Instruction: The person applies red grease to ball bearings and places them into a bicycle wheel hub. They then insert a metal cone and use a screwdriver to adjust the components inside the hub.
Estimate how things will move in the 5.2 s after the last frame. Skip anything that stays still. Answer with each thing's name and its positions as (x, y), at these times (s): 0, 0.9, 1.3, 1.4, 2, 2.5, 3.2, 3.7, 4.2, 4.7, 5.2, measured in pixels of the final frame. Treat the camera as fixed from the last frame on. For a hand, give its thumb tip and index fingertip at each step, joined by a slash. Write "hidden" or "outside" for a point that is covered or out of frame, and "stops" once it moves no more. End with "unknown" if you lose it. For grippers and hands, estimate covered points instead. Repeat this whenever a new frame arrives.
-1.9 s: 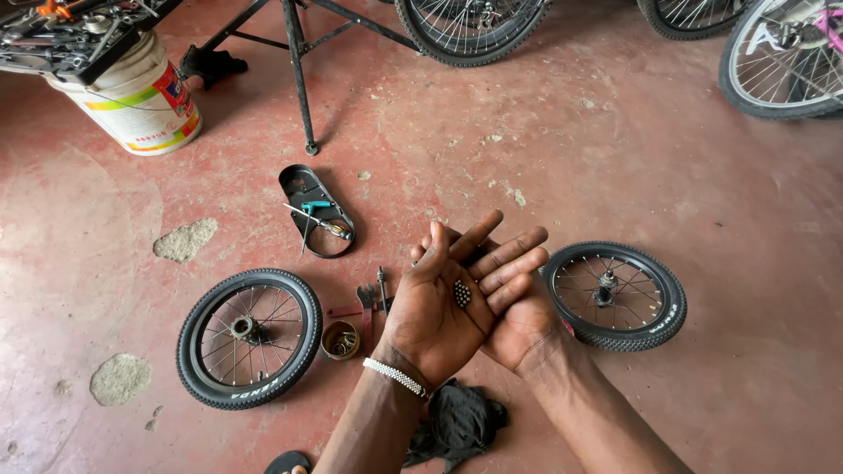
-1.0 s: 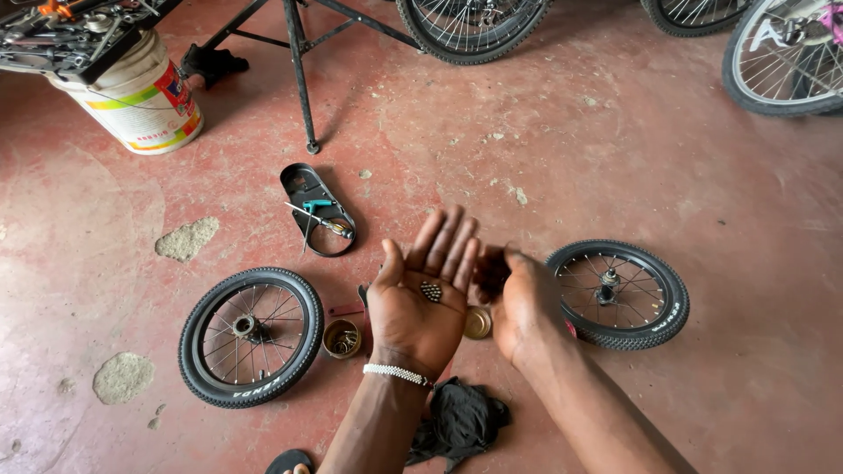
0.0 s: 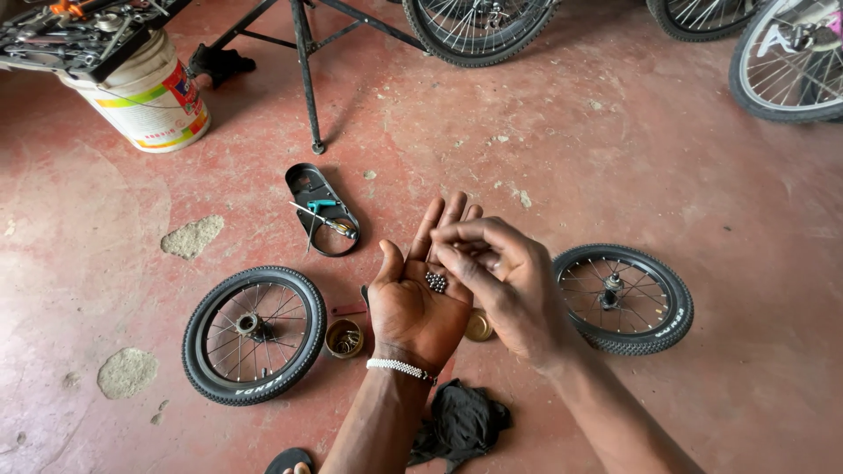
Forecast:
small steel ball bearings: (436, 282) (439, 283) (438, 281) (437, 282) (433, 281) (424, 282) hidden hidden (492, 302) hidden hidden
left hand: (379, 234)/(440, 199) (402, 234)/(456, 209) (401, 229)/(455, 205) (401, 229)/(455, 205) (390, 231)/(446, 203) (395, 229)/(437, 206) (480, 275)/(474, 214) (509, 276)/(522, 256) (479, 259)/(492, 251) (439, 307)/(453, 307) (435, 310)/(448, 328)
right hand: (441, 250)/(436, 231) (443, 266)/(435, 263) (445, 271)/(446, 259) (444, 267)/(443, 257) (472, 237)/(459, 226) (489, 253)/(497, 242) (492, 257)/(475, 264) (488, 260)/(476, 266) (489, 275)/(480, 280) (505, 297)/(495, 309) (479, 296)/(475, 303)

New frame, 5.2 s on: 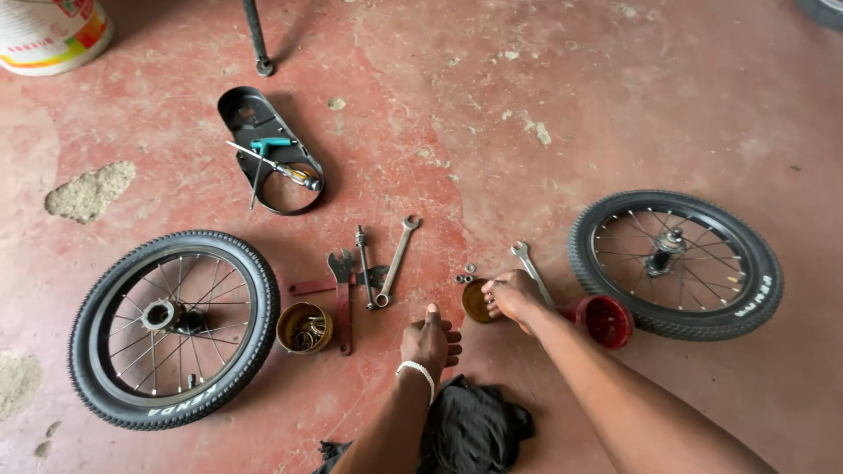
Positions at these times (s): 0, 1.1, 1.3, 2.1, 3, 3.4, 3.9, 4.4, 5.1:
round brass tin of small parts: (304, 329) (354, 330) (358, 334) (353, 354) (353, 342) (351, 339) (358, 336) (366, 331) (380, 329)
left hand: (432, 306)/(449, 328) (365, 343)/(357, 340) (379, 350)/(370, 342) (362, 327)/(374, 328) (373, 319)/(365, 314) (378, 310)/(362, 300) (370, 300)/(371, 301) (373, 299)/(374, 303) (382, 295)/(383, 305)
right hand: (488, 284)/(483, 294) (400, 308)/(399, 305) (382, 320)/(376, 320) (370, 347)/(372, 352) (372, 337)/(379, 345) (388, 325)/(387, 327) (381, 308)/(383, 318) (391, 305)/(396, 313) (456, 300)/(457, 301)

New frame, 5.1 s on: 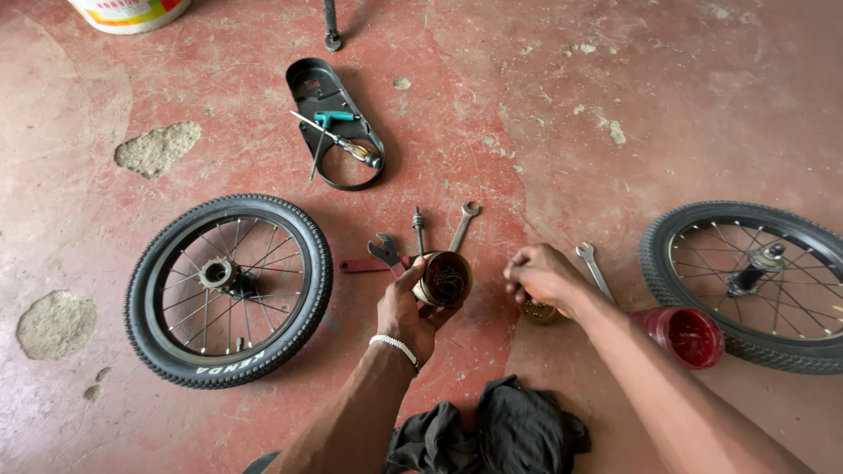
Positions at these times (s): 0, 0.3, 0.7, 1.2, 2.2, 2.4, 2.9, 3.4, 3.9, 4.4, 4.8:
round brass tin of small parts: (443, 279) (470, 287) (474, 291) (484, 286) (478, 280) (477, 281) (475, 281) (447, 291) (400, 299) (395, 306) (395, 306)
left hand: (423, 257)/(421, 271) (441, 264)/(436, 279) (440, 268)/(434, 284) (457, 272)/(444, 270) (454, 267)/(441, 272) (450, 267)/(444, 274) (442, 268)/(441, 276) (416, 264)/(410, 284) (364, 285)/(367, 293) (293, 308)/(318, 318) (246, 295)/(247, 294)
right hand: (506, 274)/(506, 276) (531, 300)/(529, 295) (493, 283)/(485, 281) (457, 302)/(448, 303) (450, 295)/(446, 293) (452, 300)/(449, 290) (475, 286)/(463, 279) (534, 288)/(530, 286) (493, 283)/(495, 285) (444, 307)/(449, 313) (435, 318)/(436, 325)

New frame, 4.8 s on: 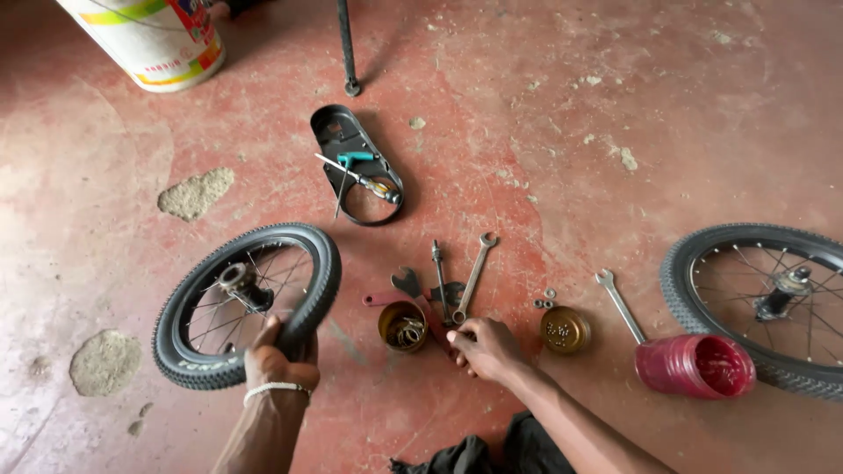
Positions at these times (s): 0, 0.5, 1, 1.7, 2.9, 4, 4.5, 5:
small Kenda bicycle wheel with sprocket: (246, 304) (441, 240) (521, 312) (509, 319) (522, 326) (547, 337) (551, 348) (552, 348)
left hand: (271, 321)/(272, 319) (381, 275)/(390, 279) (395, 293)/(418, 304) (402, 281)/(417, 319) (397, 294)/(426, 327) (418, 293)/(432, 334) (428, 296)/(440, 334) (430, 297)/(441, 333)
right hand: (451, 340)/(454, 347) (569, 279)/(524, 304) (616, 303)/(584, 316) (599, 326)/(573, 338) (670, 373)/(703, 348) (678, 368)/(711, 340) (563, 352)/(540, 335) (550, 367)/(546, 335)

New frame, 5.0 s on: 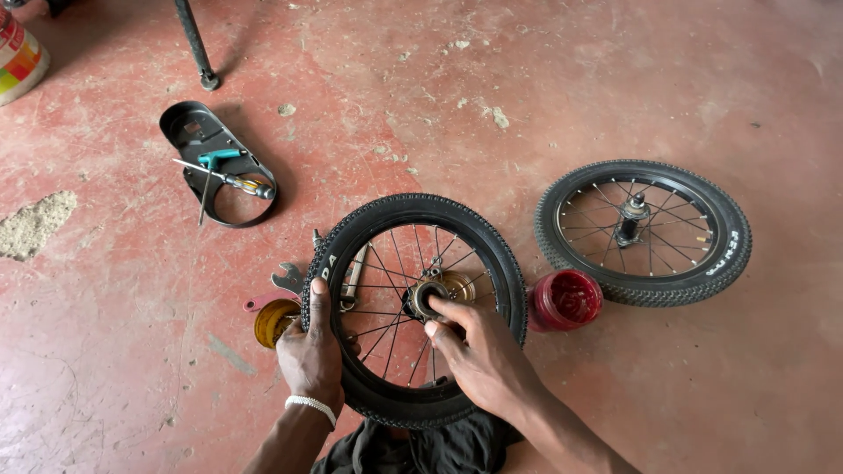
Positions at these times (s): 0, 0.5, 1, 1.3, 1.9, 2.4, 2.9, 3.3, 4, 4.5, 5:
small Kenda bicycle wheel with sprocket: (415, 309) (412, 309) (415, 303) (409, 303) (407, 302) (404, 302) (403, 305) (405, 310) (411, 315) (428, 322) (436, 268)
left hand: (314, 285)/(336, 319) (321, 281)/(341, 321) (319, 282)/(339, 317) (311, 281)/(330, 319) (302, 286)/(328, 318) (302, 286)/(326, 319) (302, 286)/(326, 317) (305, 287)/(326, 318) (315, 279)/(334, 312) (328, 250)/(359, 280) (313, 303)/(356, 309)
right hand: (433, 329)/(432, 301) (410, 319)/(420, 338) (456, 280)/(443, 281) (478, 295)/(473, 276) (535, 315)/(565, 296) (544, 318)/(564, 300) (550, 302)/(569, 294) (533, 318)/(571, 298) (477, 333)/(497, 249) (453, 340)/(472, 231) (419, 277)/(496, 215)

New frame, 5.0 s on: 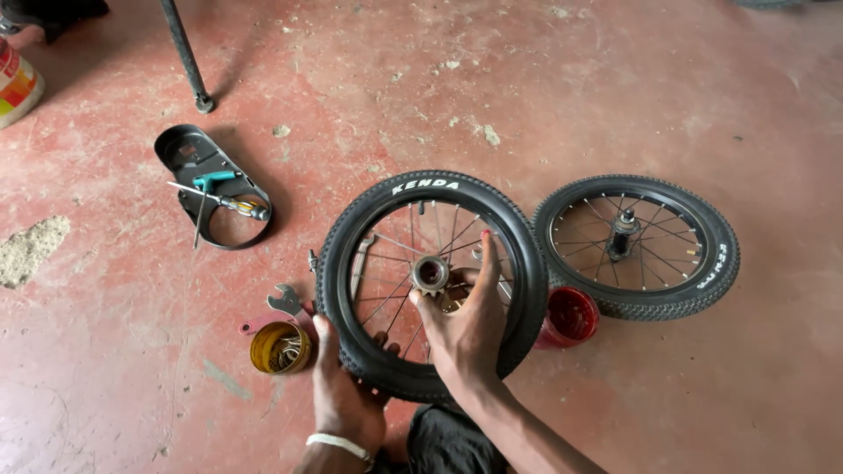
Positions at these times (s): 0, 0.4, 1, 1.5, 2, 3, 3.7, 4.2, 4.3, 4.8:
small Kenda bicycle wheel with sprocket: (432, 286) (395, 299) (403, 308) (404, 311) (406, 314) (392, 320) (370, 321) (318, 313) stops
left hand: (310, 322)/(353, 327) (288, 298)/(324, 319) (301, 289)/(326, 317) (307, 291)/(328, 319) (307, 292)/(330, 324) (298, 299)/(319, 328) (270, 306)/(304, 322) (209, 309)/(244, 328) stops
right hand: (416, 295)/(491, 233) (438, 327)/(439, 271) (445, 333)/(429, 298) (444, 336)/(434, 313) (436, 339)/(434, 308) (534, 332)/(567, 302) (536, 336)/(563, 304) (466, 328)/(454, 301) (465, 329)/(452, 304) (465, 321)/(455, 301)

